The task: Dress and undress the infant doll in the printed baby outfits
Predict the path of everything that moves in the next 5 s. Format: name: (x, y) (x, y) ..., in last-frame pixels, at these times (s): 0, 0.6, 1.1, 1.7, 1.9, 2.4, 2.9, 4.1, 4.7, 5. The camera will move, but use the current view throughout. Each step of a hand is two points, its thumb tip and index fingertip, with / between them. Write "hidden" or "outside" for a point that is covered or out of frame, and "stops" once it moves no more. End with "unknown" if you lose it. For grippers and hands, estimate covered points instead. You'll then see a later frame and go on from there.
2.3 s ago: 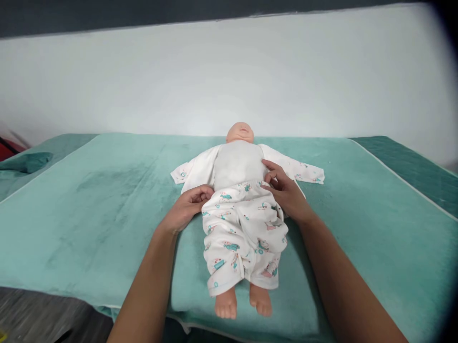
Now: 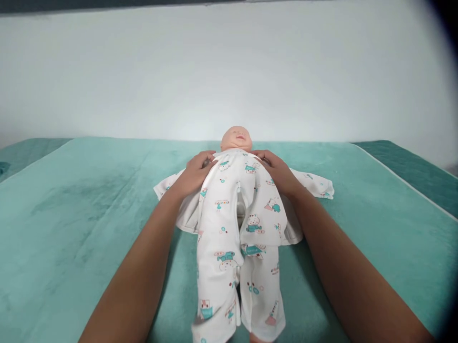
white printed baby pants: (240, 238) (241, 236) (240, 240) (242, 245) (242, 242) (243, 243) (245, 240) (247, 245) (251, 239) (250, 239)
left hand: (218, 160)/(215, 167) (217, 157)/(215, 166) (208, 195)/(208, 186) (213, 207)/(218, 188) (213, 206)/(217, 189) (213, 201)/(218, 188) (215, 204)/(220, 193) (216, 204)/(220, 187) stops
right hand: (255, 159)/(256, 165) (254, 157)/(252, 164) (269, 189)/(270, 194) (272, 195)/(273, 194) (270, 194)/(274, 195) (274, 193)/(267, 191) (279, 197)/(267, 187) (274, 203)/(266, 190) (275, 192)/(273, 186) (275, 191)/(272, 188)

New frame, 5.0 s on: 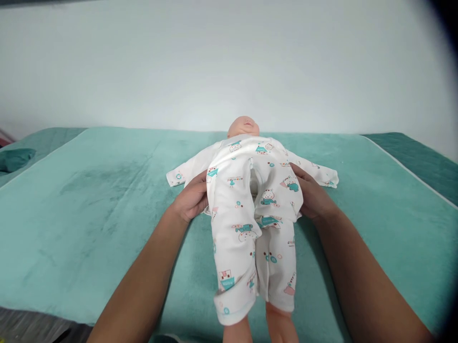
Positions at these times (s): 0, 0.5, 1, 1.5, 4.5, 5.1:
white printed baby pants: (254, 217) (250, 217) (248, 215) (253, 216) (245, 213) (245, 219)
left hand: (225, 184)/(228, 169) (219, 174)/(222, 163) (219, 170)/(222, 166) (224, 179)/(228, 169) (223, 174)/(226, 174) (214, 171)/(217, 165)
right hand: (279, 176)/(277, 173) (271, 183)/(267, 172) (269, 186)/(264, 181) (268, 189)/(264, 175) (264, 188)/(260, 183) (277, 169)/(274, 165)

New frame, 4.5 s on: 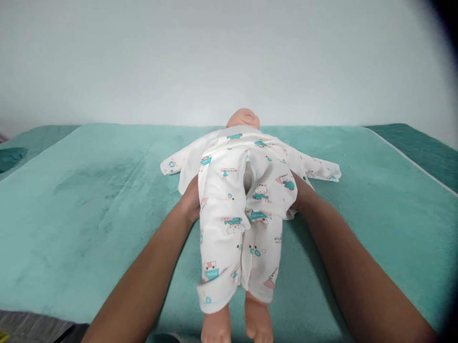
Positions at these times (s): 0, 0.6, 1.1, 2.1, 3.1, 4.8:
left hand: (220, 169)/(223, 170) (211, 167)/(213, 160) (219, 162)/(220, 160) (215, 136)/(212, 143) (212, 149)/(219, 142) (211, 160)/(212, 160)
right hand: (263, 183)/(259, 177) (276, 163)/(273, 159) (268, 162)/(271, 158) (263, 135)/(270, 146) (266, 146)/(260, 139) (268, 158)/(265, 155)

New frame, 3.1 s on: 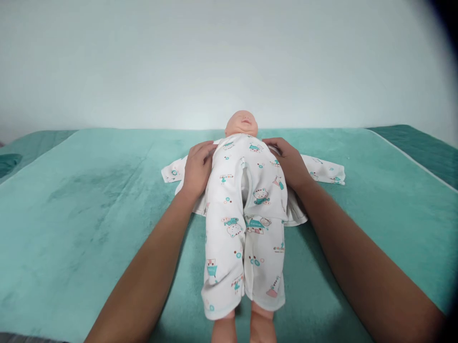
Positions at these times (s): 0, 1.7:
left hand: (212, 154)/(220, 147) (211, 166)/(212, 166)
right hand: (268, 151)/(262, 143) (270, 163)/(267, 160)

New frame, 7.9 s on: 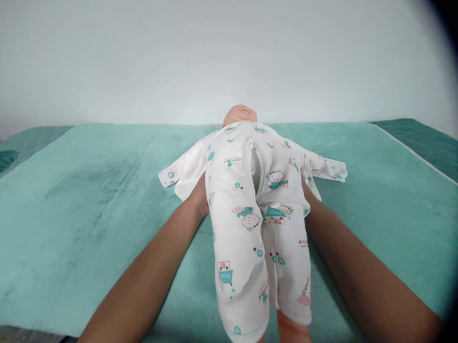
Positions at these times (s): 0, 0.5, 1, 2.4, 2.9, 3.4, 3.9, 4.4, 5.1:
infant doll: hidden (247, 150) (246, 153) (248, 172) stops
white printed baby pants: hidden (256, 213) (255, 209) (263, 267) (269, 264) (277, 278) (270, 265) (264, 248) (264, 248)

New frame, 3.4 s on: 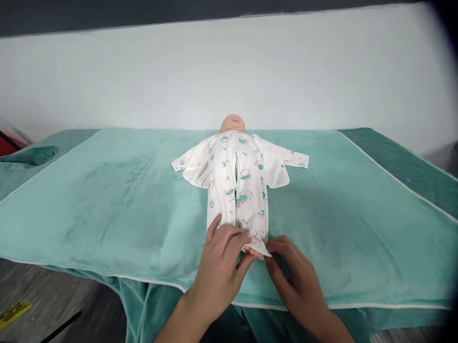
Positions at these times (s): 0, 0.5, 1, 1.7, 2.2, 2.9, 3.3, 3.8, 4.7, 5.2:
left hand: (250, 250)/(253, 243) (216, 236)/(221, 231) (215, 189)/(220, 181) (221, 192)/(221, 183) (218, 191)/(220, 183) (219, 195)/(220, 192) (217, 196)/(217, 202) (197, 180)/(200, 185) (188, 179)/(190, 180) (190, 181)/(186, 176)
right hand: (270, 258)/(265, 256) (272, 249)/(269, 251) (259, 188)/(254, 182) (261, 190)/(258, 189) (262, 195)/(263, 197) (261, 198)/(255, 196) (262, 196)/(261, 200) (287, 181)/(289, 181) (240, 184)/(244, 190) (243, 132)/(244, 135)

